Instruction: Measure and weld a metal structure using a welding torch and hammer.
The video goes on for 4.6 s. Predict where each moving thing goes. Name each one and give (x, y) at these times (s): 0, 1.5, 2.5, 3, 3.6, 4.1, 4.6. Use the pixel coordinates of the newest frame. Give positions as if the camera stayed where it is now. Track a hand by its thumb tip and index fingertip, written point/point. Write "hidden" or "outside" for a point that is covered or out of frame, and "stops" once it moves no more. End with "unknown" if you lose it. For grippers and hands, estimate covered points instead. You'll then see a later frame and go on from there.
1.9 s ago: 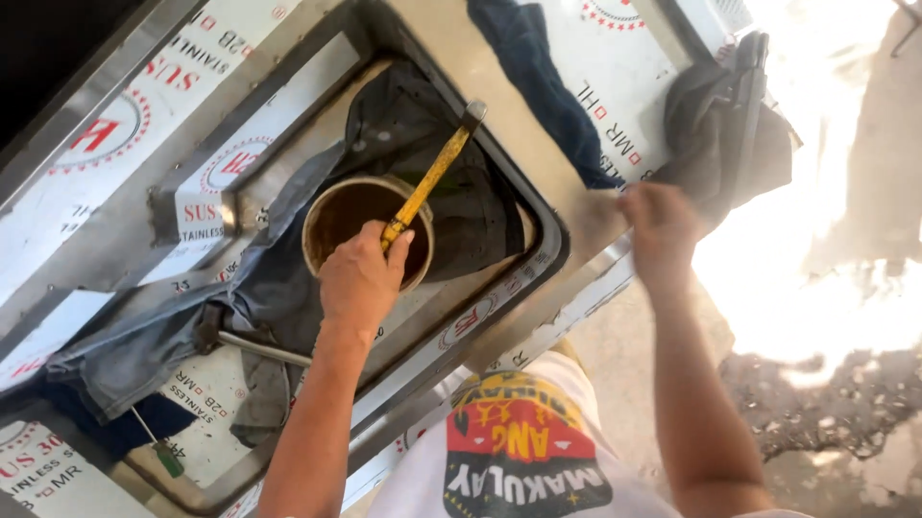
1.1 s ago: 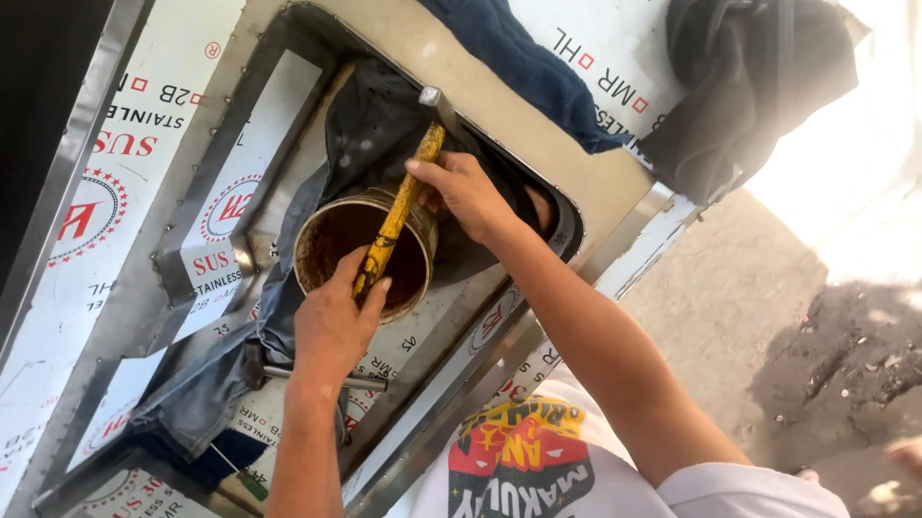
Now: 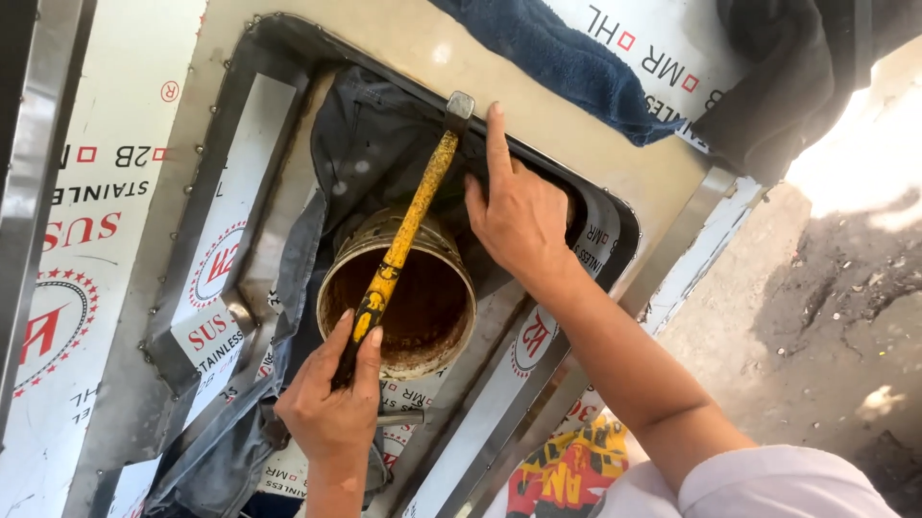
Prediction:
yellow-handled hammer: (405, 242) (395, 235) (413, 243) (426, 229) (420, 240) (424, 240) (427, 245)
black welding electrode holder: (860, 36) hidden (564, 150) (467, 224) (481, 193) (472, 200) (452, 211)
left hand: (373, 330)/(343, 310) (372, 324)/(343, 307) (382, 329)/(354, 308) (386, 332)/(359, 312) (389, 330)/(361, 310) (394, 325)/(366, 303) (395, 330)/(367, 311)

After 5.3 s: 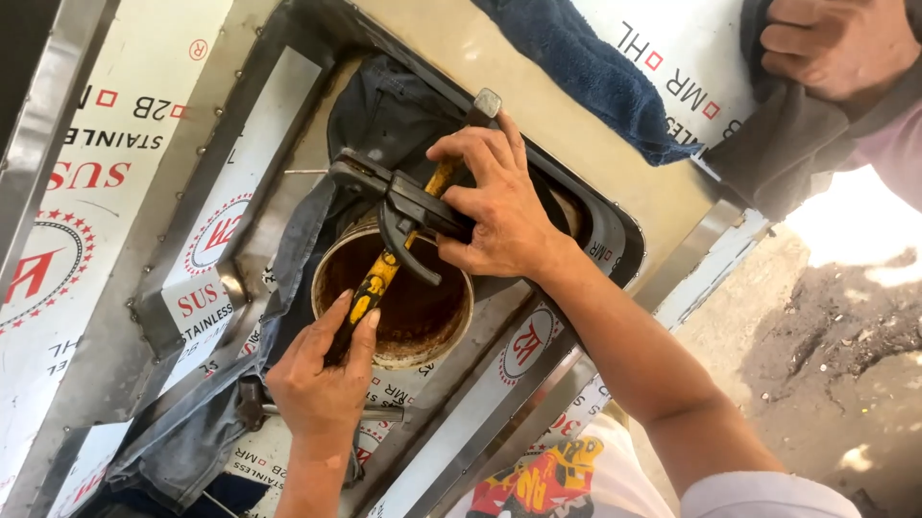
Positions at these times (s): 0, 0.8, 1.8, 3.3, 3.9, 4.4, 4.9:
yellow-handled hammer: (405, 237) (407, 234) (414, 236) (425, 225) (427, 220) (425, 216) (424, 202)
black welding electrode holder: (413, 203) (414, 204) (415, 210) (413, 226) (380, 271) (378, 272) (373, 263)
left hand: (371, 315)/(344, 292) (375, 314)/(346, 291) (382, 314)/(356, 292) (386, 314)/(360, 291) (386, 301)/(367, 298) (381, 294)/(367, 300) (378, 292)/(366, 297)
right hand: (450, 245)/(454, 219) (452, 242)/(461, 221) (455, 245)/(463, 223) (447, 255)/(457, 229) (408, 302)/(419, 270) (503, 170)/(537, 91) (435, 303)/(436, 237)

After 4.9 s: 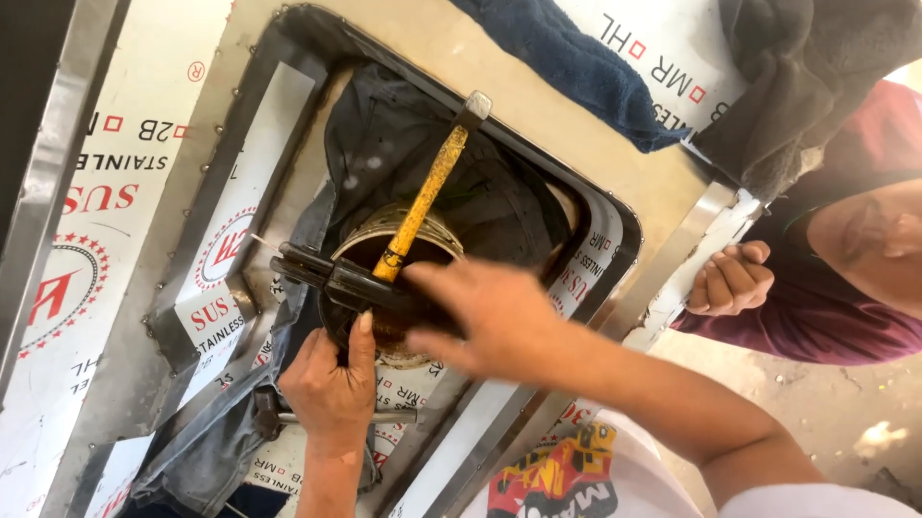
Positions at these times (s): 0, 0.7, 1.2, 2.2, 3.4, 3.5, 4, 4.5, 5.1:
yellow-handled hammer: (411, 226) (411, 249) (414, 245) (415, 249) (425, 236) (420, 252) (429, 270) (443, 268) (439, 274)
black welding electrode holder: (360, 288) (606, 223) (579, 203) (569, 199) (419, 275) (379, 300) (391, 319) (406, 340) (410, 358)
dark blue cloth: (573, 65) (573, 65) (573, 65) (573, 65) (573, 65) (573, 65) (573, 65) (478, 57) (481, 68)
left hand: (365, 317)/(354, 321) (370, 322)/(344, 307) (373, 326)/(346, 311) (375, 326)/(351, 314) (366, 334)/(359, 312) (355, 350)/(367, 316) (389, 337)/(401, 342) (416, 365)/(443, 368) (424, 383)/(447, 375)
right hand: (420, 329)/(420, 263) (618, 286)/(647, 226) (589, 271)/(602, 205) (584, 266)/(592, 200) (481, 323)/(480, 276) (436, 331)/(435, 290) (477, 222)/(470, 206) (476, 99)/(470, 82) (487, 107)/(484, 89)

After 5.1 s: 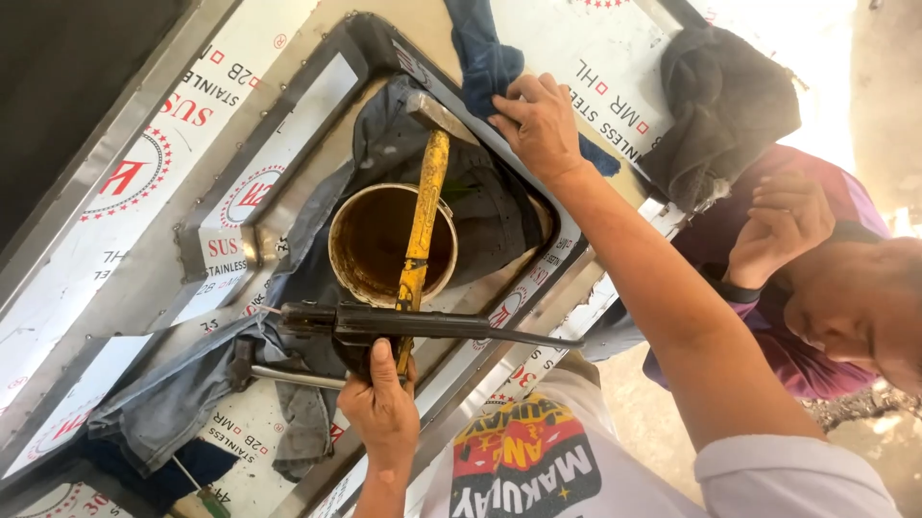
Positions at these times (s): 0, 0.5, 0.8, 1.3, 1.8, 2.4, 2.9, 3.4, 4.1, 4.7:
yellow-handled hammer: (418, 249) (422, 270) (429, 285) (448, 303) (467, 284) (524, 208) (495, 203) (511, 199) (568, 132) (568, 132)
black welding electrode holder: (372, 322) (398, 348) (411, 361) (435, 362) (451, 343) (444, 356) (442, 339) (441, 332) (497, 252) (606, 173)
dark blue cloth: (496, 79) (474, 67) (472, 76) (470, 73) (481, 116) stops
left hand: (381, 346)/(402, 348) (404, 368)/(430, 368) (419, 376)/(442, 376) (440, 375)/(466, 380) (458, 367)/(476, 363) (447, 382)/(463, 358) (447, 360)/(470, 344) (446, 360)/(464, 341) (494, 282)/(517, 268) (497, 189)/(487, 198)
right hand: (490, 119)/(491, 102) (478, 125)/(475, 107) (472, 125)/(471, 108) (487, 104)/(489, 88) (492, 272)/(463, 274) (525, 221)/(499, 157) (506, 208)/(491, 164) (520, 209)/(507, 165) (581, 200)/(571, 156) (637, 225)/(629, 204)

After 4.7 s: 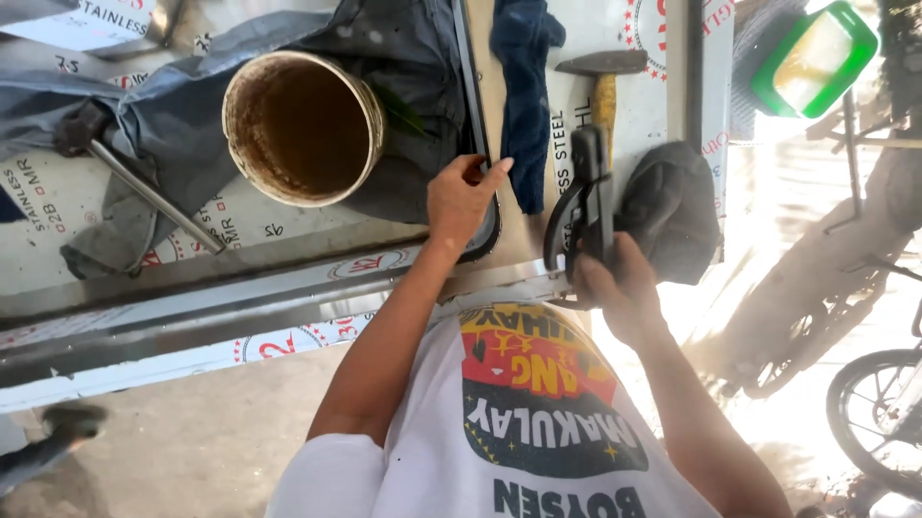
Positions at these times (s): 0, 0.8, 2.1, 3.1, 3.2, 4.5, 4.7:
black welding electrode holder: (592, 209) (565, 207) (538, 208) (535, 204) (537, 206) (557, 250) (561, 252)
left hand: (506, 161)/(483, 166) (501, 148)/(494, 156) (506, 222)/(510, 217) (507, 229)/(508, 217) (509, 232)/(508, 224) (528, 273)/(521, 265) (530, 275)/(521, 272)
right hand: (587, 260)/(587, 244) (559, 251)/(592, 197) (541, 248)/(561, 191) (541, 242)/(557, 190) (545, 248)/(562, 194) (569, 290)/(581, 236) (570, 295)/(583, 239)

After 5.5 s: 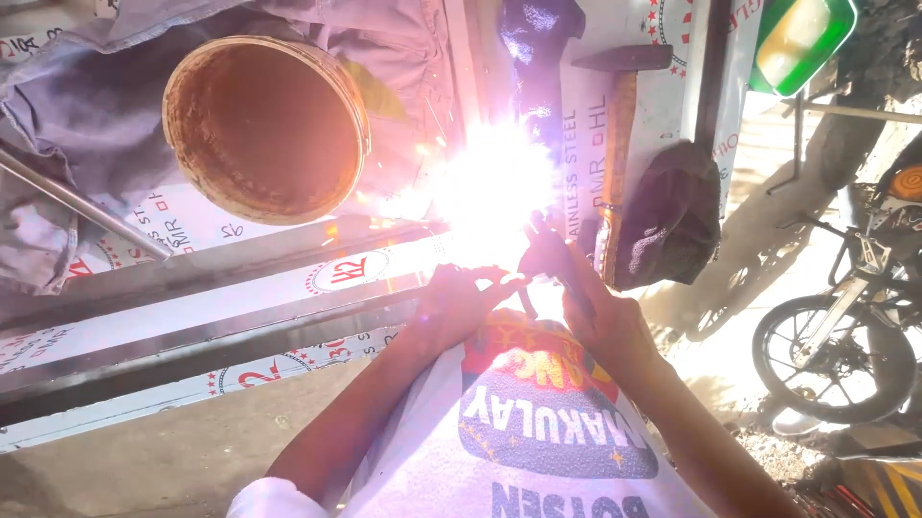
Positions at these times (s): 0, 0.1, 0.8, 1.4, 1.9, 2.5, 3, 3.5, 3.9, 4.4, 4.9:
yellow-handled hammer: (617, 161) (617, 161) (617, 161) (617, 161) (617, 161) (617, 161) (617, 161) (617, 161) (638, 196) (550, 265) (549, 258)
black welding electrode holder: (550, 256) (550, 256) (476, 265) (484, 250) (490, 250) (482, 248) (479, 244) (479, 254) (487, 255) (479, 269) (475, 269)
dark blue cloth: (536, 79) (536, 79) (516, 73) (484, 82) (496, 105) (493, 70) (460, 146) (508, 80) (551, 21) stops
left hand: (474, 295)/(500, 279) (510, 289)/(514, 278) (457, 294)/(479, 289) (467, 284)/(484, 287) (471, 285)/(485, 287) (470, 283)/(481, 282) (467, 279)/(481, 281) (459, 284)/(473, 283) (465, 286)/(477, 281) (463, 295)/(479, 291) (461, 301)/(474, 299)
right hand: (565, 298)/(575, 243) (567, 299)/(576, 244) (505, 77)/outside (490, 138)/(470, 110) (496, 96)/(449, 82) (475, 44)/(465, 43) (492, 148)/(473, 139) unknown

